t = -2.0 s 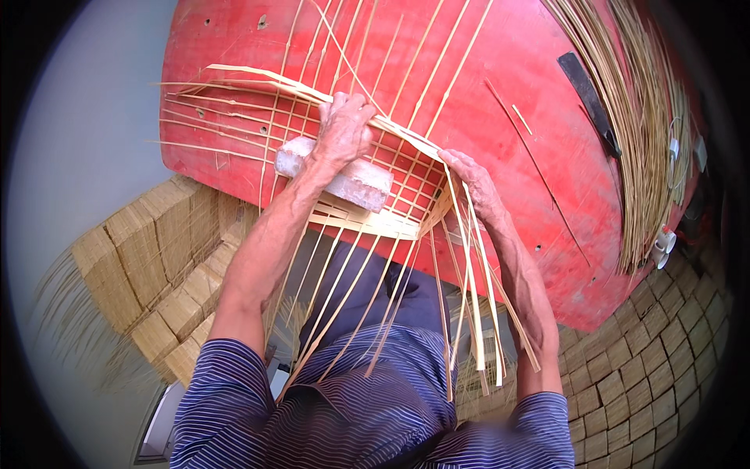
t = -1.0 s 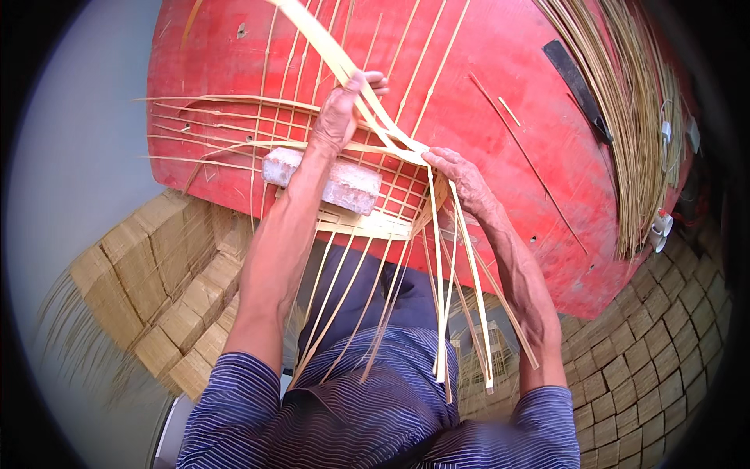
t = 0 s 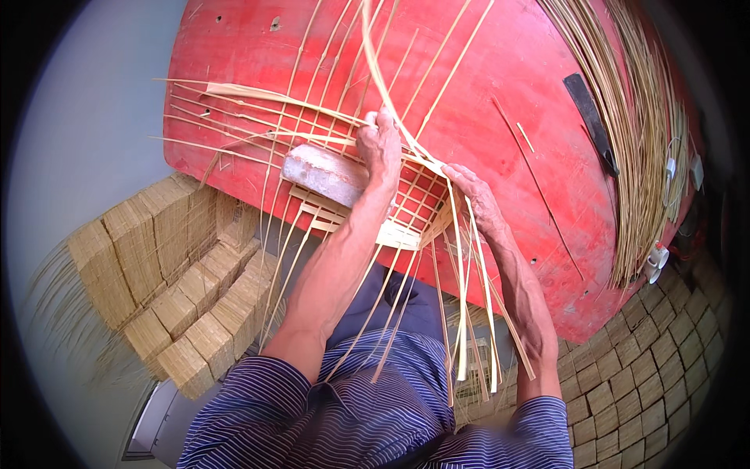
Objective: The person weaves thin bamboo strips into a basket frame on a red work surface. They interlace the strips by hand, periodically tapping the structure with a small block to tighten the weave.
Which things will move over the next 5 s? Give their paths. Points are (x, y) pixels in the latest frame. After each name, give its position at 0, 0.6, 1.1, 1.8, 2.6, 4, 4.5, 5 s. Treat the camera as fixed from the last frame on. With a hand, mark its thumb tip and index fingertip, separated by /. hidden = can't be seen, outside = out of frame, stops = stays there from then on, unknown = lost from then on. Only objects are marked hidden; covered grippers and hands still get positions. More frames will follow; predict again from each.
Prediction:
bunch of flat bamboo weaving strips: (377, 76) (336, 102) (311, 92) (314, 79) (302, 65) (288, 90) (291, 90) (315, 105)
left hand: (382, 112)/(393, 129) (429, 180)/(437, 162) (367, 130)/(370, 125) (370, 119)/(360, 106) (329, 87)/(318, 88) (324, 106)/(316, 99) (344, 121)/(348, 117) (365, 135)/(355, 127)
right hand: (453, 193)/(445, 168) (474, 207)/(466, 175) (438, 168)/(435, 161) (430, 167)/(418, 149) (444, 174)/(420, 155) stops

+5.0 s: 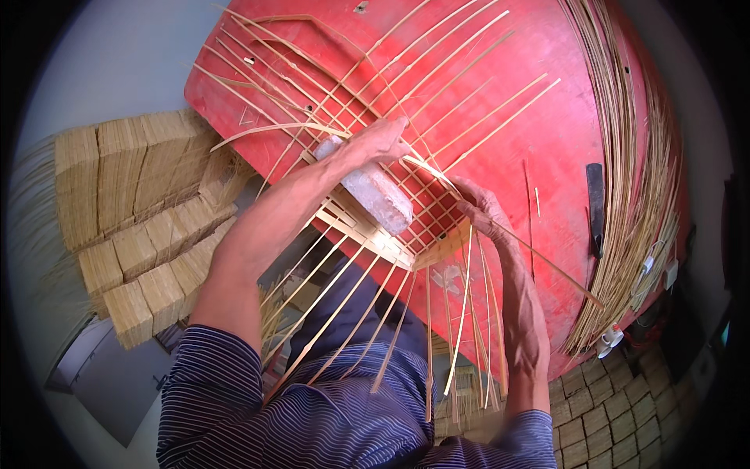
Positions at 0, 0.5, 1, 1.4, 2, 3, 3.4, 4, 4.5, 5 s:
bunch of flat bamboo weaving strips: (369, 100) (403, 98) (408, 84) (427, 87) (408, 125) (410, 130) (396, 110) (395, 104) (416, 84) (412, 89)
left hand: (405, 148)/(397, 136) (417, 128)/(412, 123) (427, 130)/(426, 122) (448, 128)/(432, 126) (461, 182)/(468, 188) (451, 189)/(445, 177) (411, 145)/(413, 126) (419, 150)/(393, 152) (422, 115)/(419, 110) (430, 112)/(424, 103)
right hand: (461, 207)/(450, 181) (482, 175)/(478, 162) (463, 150)/(459, 143) (450, 167)/(451, 149) (460, 186)/(457, 180) (453, 187)/(453, 182) (451, 190)/(449, 180) (452, 194)/(443, 176) (471, 153)/(464, 145) (427, 143)/(425, 131)

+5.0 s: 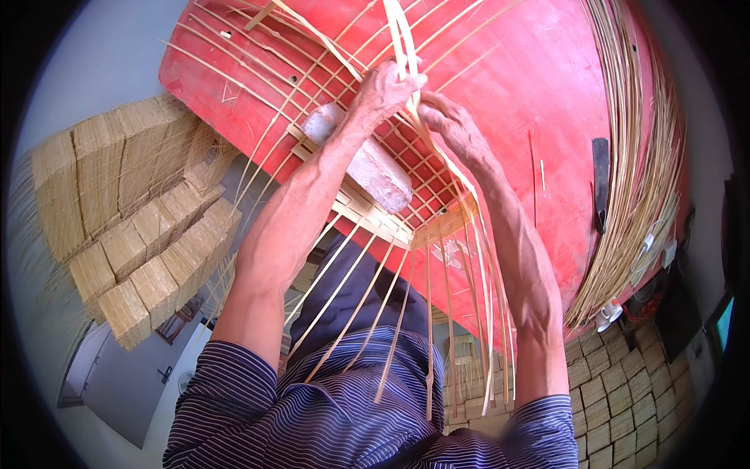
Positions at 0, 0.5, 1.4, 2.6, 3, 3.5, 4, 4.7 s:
bunch of flat bamboo weaving strips: (404, 53) (387, 74) (349, 52) (371, 39) (388, 28) (369, 31) (374, 68) (374, 71)
left hand: (426, 77)/(418, 68) (461, 137)/(467, 144) (387, 71)/(365, 76) (394, 52)/(373, 56) (400, 66)/(399, 60) (415, 72)/(386, 51) (407, 125)/(401, 113) (423, 121)/(412, 114)
right hand: (423, 111)/(419, 98) (442, 143)/(435, 130) (430, 145)/(422, 130) (441, 147)/(419, 119) (450, 87)/(441, 80) (422, 85)/(414, 83) (431, 107)/(423, 109) (429, 115)/(425, 113)

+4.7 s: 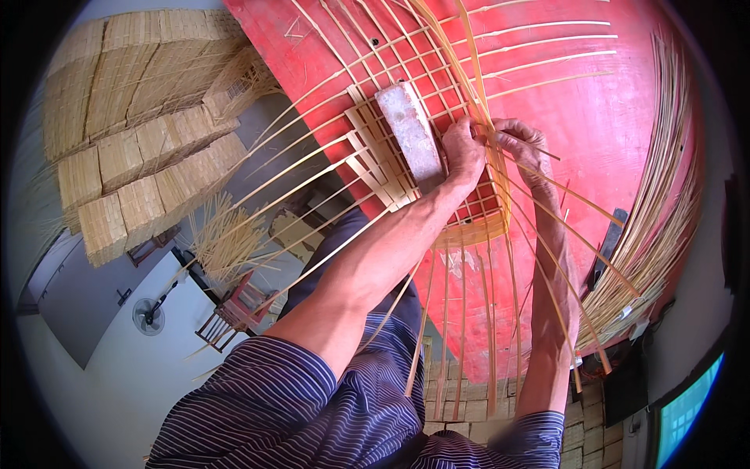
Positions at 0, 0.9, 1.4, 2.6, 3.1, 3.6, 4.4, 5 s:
partly woven bamboo basket frame: (431, 150) (430, 153) (433, 151) (438, 149) (426, 142) (442, 140) (444, 146) (446, 149)
bunch of flat bamboo weaving strips: (459, 70) (417, 20) (425, 24) (449, 35) (426, 7) outside outside outside
left hand: (483, 135)/(475, 124) (451, 70)/(453, 68) (459, 72)/(454, 57) (488, 112)/(502, 105) (455, 51)/(460, 50) (485, 28)/(460, 24) (482, 63)/(477, 60) (495, 68)/(486, 62)
right hand: (498, 134)/(494, 131) (488, 139)/(486, 125) (481, 143)/(474, 121) (486, 115)/(479, 98) (485, 116)/(478, 112) (485, 117)/(479, 103) (494, 107)/(488, 100) (501, 106)/(495, 101)

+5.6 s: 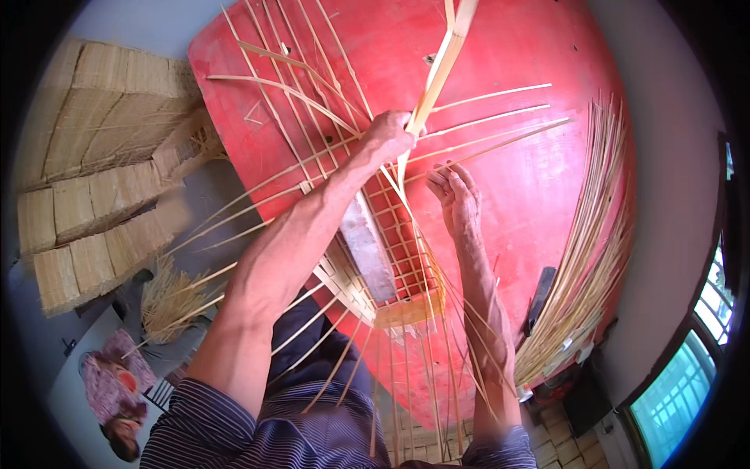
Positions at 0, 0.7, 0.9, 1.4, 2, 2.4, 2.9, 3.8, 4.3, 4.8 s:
bunch of flat bamboo weaving strips: (436, 80) (434, 89) (389, 102) (393, 105) (390, 98) (393, 85) (415, 104) (445, 107) (376, 90) (356, 75)
left hand: (403, 136)/(404, 123) (425, 135)/(415, 119) (437, 158)/(439, 154) (407, 178)/(400, 162) (411, 137)/(431, 125) (418, 142)/(423, 137) (432, 148)/(400, 132) (436, 134)/(437, 115) (415, 160)/(421, 167) (394, 116)/(388, 117)
right hand: (446, 174)/(436, 164) (423, 157)/(419, 149) (426, 184)/(426, 169) (434, 192)/(429, 186) (423, 196)/(424, 194) (431, 194)/(426, 187) (409, 204)/(405, 186) (440, 135)/(419, 131) (407, 174)/(403, 167) (402, 170)/(399, 167)

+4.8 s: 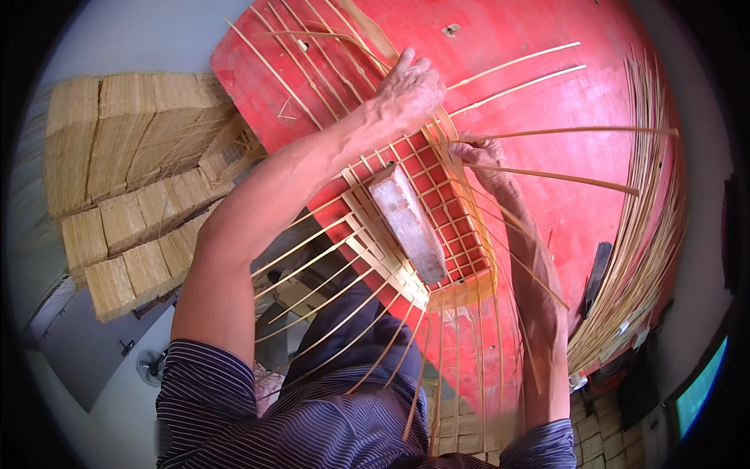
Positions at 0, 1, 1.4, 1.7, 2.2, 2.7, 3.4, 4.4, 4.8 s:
partly woven bamboo basket frame: (416, 220) (429, 219) (425, 222) (430, 221) (437, 216) (408, 212) (406, 208) (434, 220) (390, 203)
bunch of flat bamboo weaving strips: (387, 56) (412, 45) (383, 64) (437, 43) (471, 54) (409, 32) (382, 46) (410, 67) (350, 33)
left hand: (433, 93)/(427, 94) (434, 99)/(434, 94) (417, 103)/(415, 80) (452, 73)/(440, 68) (466, 90)/(471, 81) (413, 55)/(403, 54) (408, 99)/(424, 92) (439, 133)/(435, 134) (362, 42)/(366, 38)
right hand: (450, 148)/(447, 145) (456, 162)/(451, 136) (453, 161)/(446, 130) (466, 147)/(456, 130) (499, 95)/(482, 91) (431, 73)/(427, 90) (386, 94)/(387, 95) (460, 127)/(457, 131) (410, 105)/(411, 105)

